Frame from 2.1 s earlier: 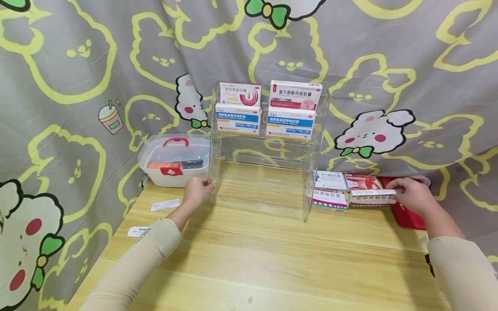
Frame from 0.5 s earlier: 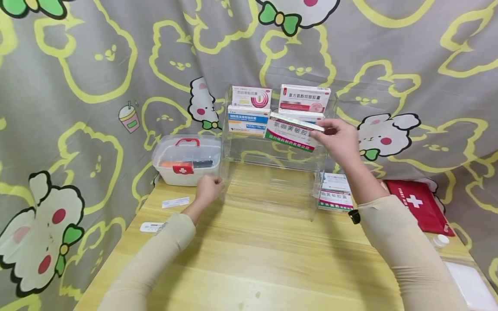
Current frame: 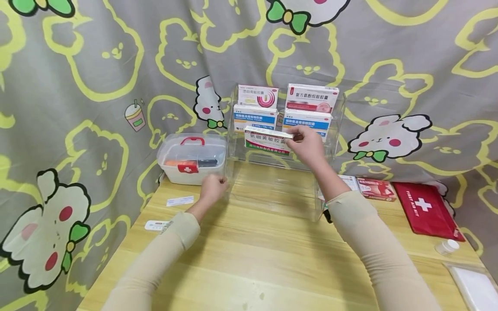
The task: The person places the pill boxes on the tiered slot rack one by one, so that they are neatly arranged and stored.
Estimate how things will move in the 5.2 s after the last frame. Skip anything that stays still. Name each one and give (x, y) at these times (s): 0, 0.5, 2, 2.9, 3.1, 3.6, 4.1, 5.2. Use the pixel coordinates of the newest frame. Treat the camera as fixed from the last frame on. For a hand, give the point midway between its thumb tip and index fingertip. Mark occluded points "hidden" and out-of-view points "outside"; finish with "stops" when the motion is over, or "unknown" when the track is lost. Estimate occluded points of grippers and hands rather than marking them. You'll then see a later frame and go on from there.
white, magenta and green pill box: (268, 141) (255, 148) stops
white, magenta and green pill box: (349, 201) (349, 201) (349, 201) (349, 201) (349, 201) (347, 202) (348, 204) (375, 172)
right hand: (289, 136) (273, 144) (297, 126) (372, 178) (365, 188) (355, 204) (356, 209) (398, 173)

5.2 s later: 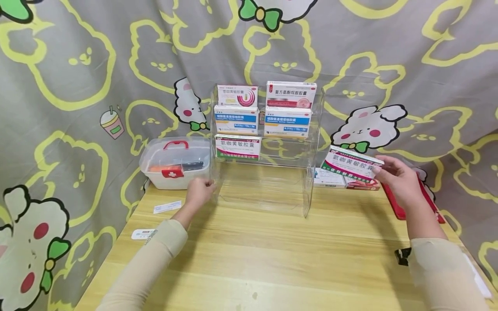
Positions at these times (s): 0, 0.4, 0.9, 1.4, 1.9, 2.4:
white, magenta and green pill box: (351, 166) (354, 142) (306, 136) (288, 145) (284, 150) (285, 150)
right hand: (378, 164) (383, 145) (332, 131) (309, 136) (305, 142) (310, 141)

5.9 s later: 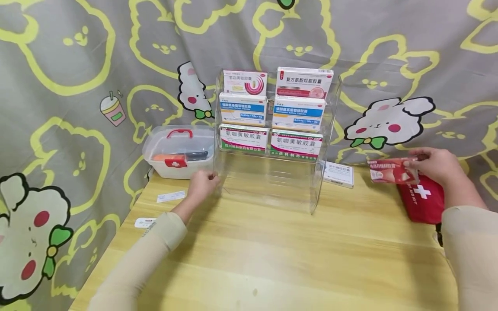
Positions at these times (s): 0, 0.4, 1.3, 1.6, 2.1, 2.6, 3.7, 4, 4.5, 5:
red pill box: hidden hidden (304, 147) (265, 151) (240, 154) (232, 159) (235, 162) stops

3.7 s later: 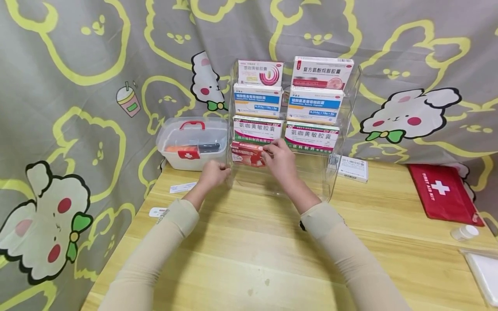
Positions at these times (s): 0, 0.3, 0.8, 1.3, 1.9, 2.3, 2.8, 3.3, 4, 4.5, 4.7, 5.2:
white pill box with blue picture: (352, 168) (352, 168) (352, 168) (352, 168) (352, 168) (352, 170) (357, 167) (382, 154) (389, 128) (320, 144) (309, 148) (302, 160)
right hand: (263, 150) (263, 150) (277, 138) (378, 114) (363, 157) (364, 172) (375, 168) (412, 151) (428, 127) (351, 139) (336, 143) (322, 156)

